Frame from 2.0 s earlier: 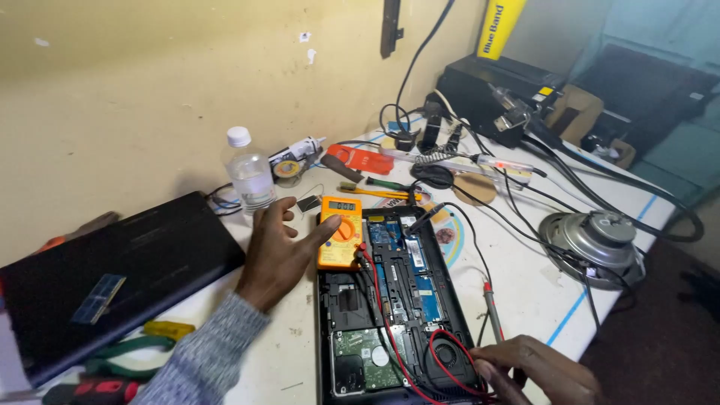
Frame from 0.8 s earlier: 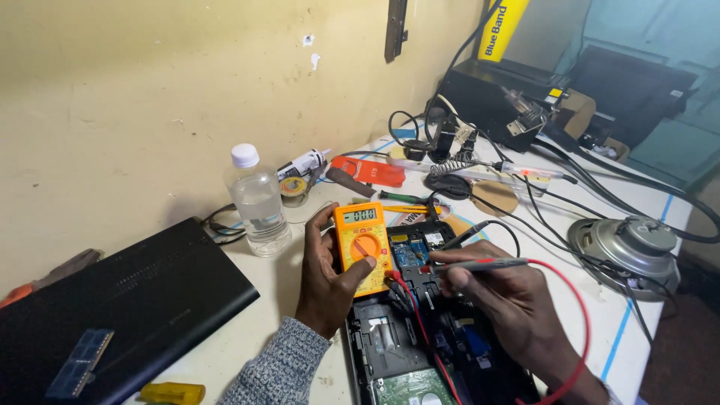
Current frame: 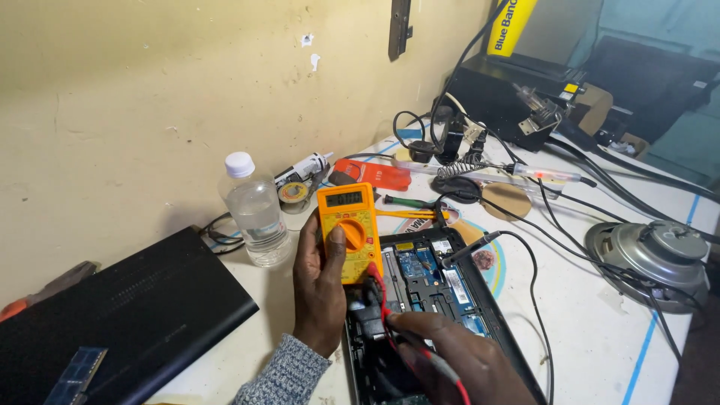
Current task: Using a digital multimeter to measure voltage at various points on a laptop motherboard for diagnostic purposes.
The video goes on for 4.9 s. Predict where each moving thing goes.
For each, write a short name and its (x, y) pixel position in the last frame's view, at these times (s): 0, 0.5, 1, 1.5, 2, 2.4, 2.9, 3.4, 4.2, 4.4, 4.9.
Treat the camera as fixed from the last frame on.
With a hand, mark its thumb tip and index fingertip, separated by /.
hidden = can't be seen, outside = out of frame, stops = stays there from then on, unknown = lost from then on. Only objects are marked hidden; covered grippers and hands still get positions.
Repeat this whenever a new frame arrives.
yellow digital multimeter: (350, 234) (335, 235) (341, 228) (352, 228) stops
red-lead multimeter probe: (428, 354) (455, 310) (477, 284) (477, 288) (469, 293) (461, 295) (454, 306) (461, 299) (457, 301) stops
left hand: (336, 229)/(336, 206) (365, 245)/(341, 223) (383, 262)/(333, 205) (390, 275)/(322, 191) (394, 271)/(386, 259) (393, 270)/(385, 258) (393, 270)/(385, 258) (389, 270)/(381, 259) stops
right hand: (398, 355)/(390, 323) (430, 314)/(415, 305) (452, 288)/(448, 289) (448, 290)/(444, 298) (442, 295)/(435, 298) (438, 298)/(430, 298) (431, 310)/(426, 304) stops

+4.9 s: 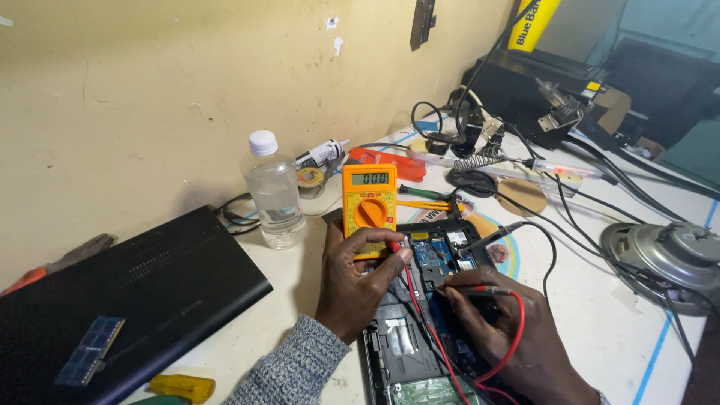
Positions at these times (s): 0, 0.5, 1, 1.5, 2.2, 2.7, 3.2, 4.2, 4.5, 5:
red-lead multimeter probe: (476, 290) (482, 295) (476, 300) (479, 295) (476, 265) (474, 265) (475, 259) (474, 261) (472, 261) (479, 255)
left hand: (406, 251)/(399, 239) (406, 252)/(398, 240) (407, 252)/(397, 238) (407, 251)/(398, 240) (406, 251)/(398, 240) (407, 252)/(399, 239) (408, 251)/(399, 240) (401, 248)/(362, 231) stops
right hand: (449, 293)/(442, 292) (453, 295)/(444, 290) (449, 300)/(442, 295) (452, 295)/(444, 290) (453, 271)/(450, 276) (452, 271)/(449, 280) (453, 268)/(453, 281) (451, 266)/(452, 284) (450, 266)/(450, 285) (455, 262)/(454, 272)

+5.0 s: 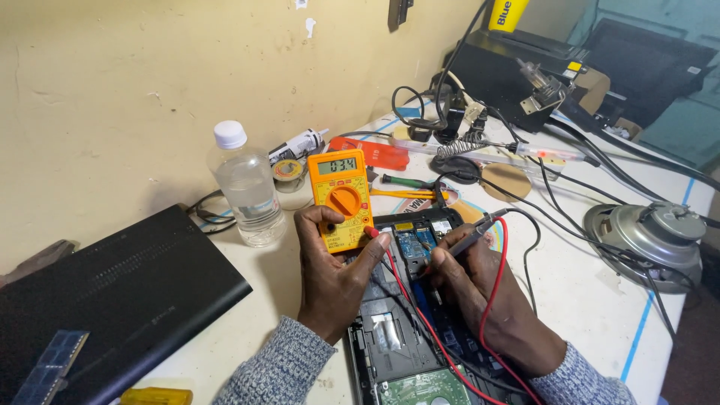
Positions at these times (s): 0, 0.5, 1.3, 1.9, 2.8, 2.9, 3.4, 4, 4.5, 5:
red-lead multimeter probe: (462, 243) (446, 238) stops
right hand: (438, 252)/(438, 261) (423, 250)/(433, 266) (421, 251)/(430, 267) (422, 252)/(426, 263) (421, 253)/(429, 269) (422, 253)/(428, 268) (421, 251)/(424, 262) (421, 251)/(426, 265) stops

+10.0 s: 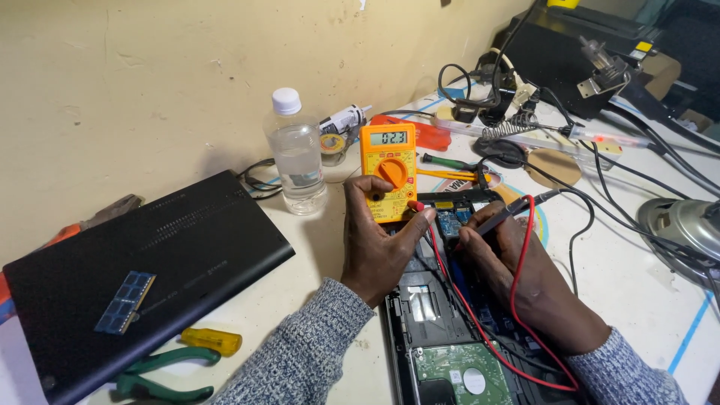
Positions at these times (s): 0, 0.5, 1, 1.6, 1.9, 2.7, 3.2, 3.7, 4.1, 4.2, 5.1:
yellow digital multimeter: (389, 173) (390, 174) (390, 172) (391, 173) (391, 174) (391, 172) (393, 170) (402, 183) (421, 205) (418, 208) (413, 205)
red-lead multimeter probe: (496, 219) (515, 258) (507, 280) (503, 273) (500, 274) (543, 309) (559, 293) (576, 275) (591, 260) (570, 248) (533, 281)
laptop with exposed motherboard: (462, 299) (462, 299) (462, 299) (462, 299) (462, 299) (462, 299) (474, 296) (505, 284) (512, 305) stops
left hand: (428, 213)/(385, 193) (429, 214)/(385, 194) (429, 213)/(388, 193) (428, 213)/(387, 194) (428, 212)/(388, 194) (428, 211)/(388, 192) (434, 212)/(389, 190) (442, 229)/(398, 203) (459, 251)/(416, 224) (457, 252)/(413, 226) (455, 251)/(409, 226)
right hand: (466, 232)/(466, 241) (477, 258)/(480, 255) (472, 271)/(469, 260) (469, 266)/(468, 265) (468, 268)/(468, 266) (499, 299)/(478, 283) (414, 364)/(413, 349) (505, 390)/(492, 366) (548, 249)/(520, 232) (529, 241)/(512, 224) (501, 270)/(492, 262)

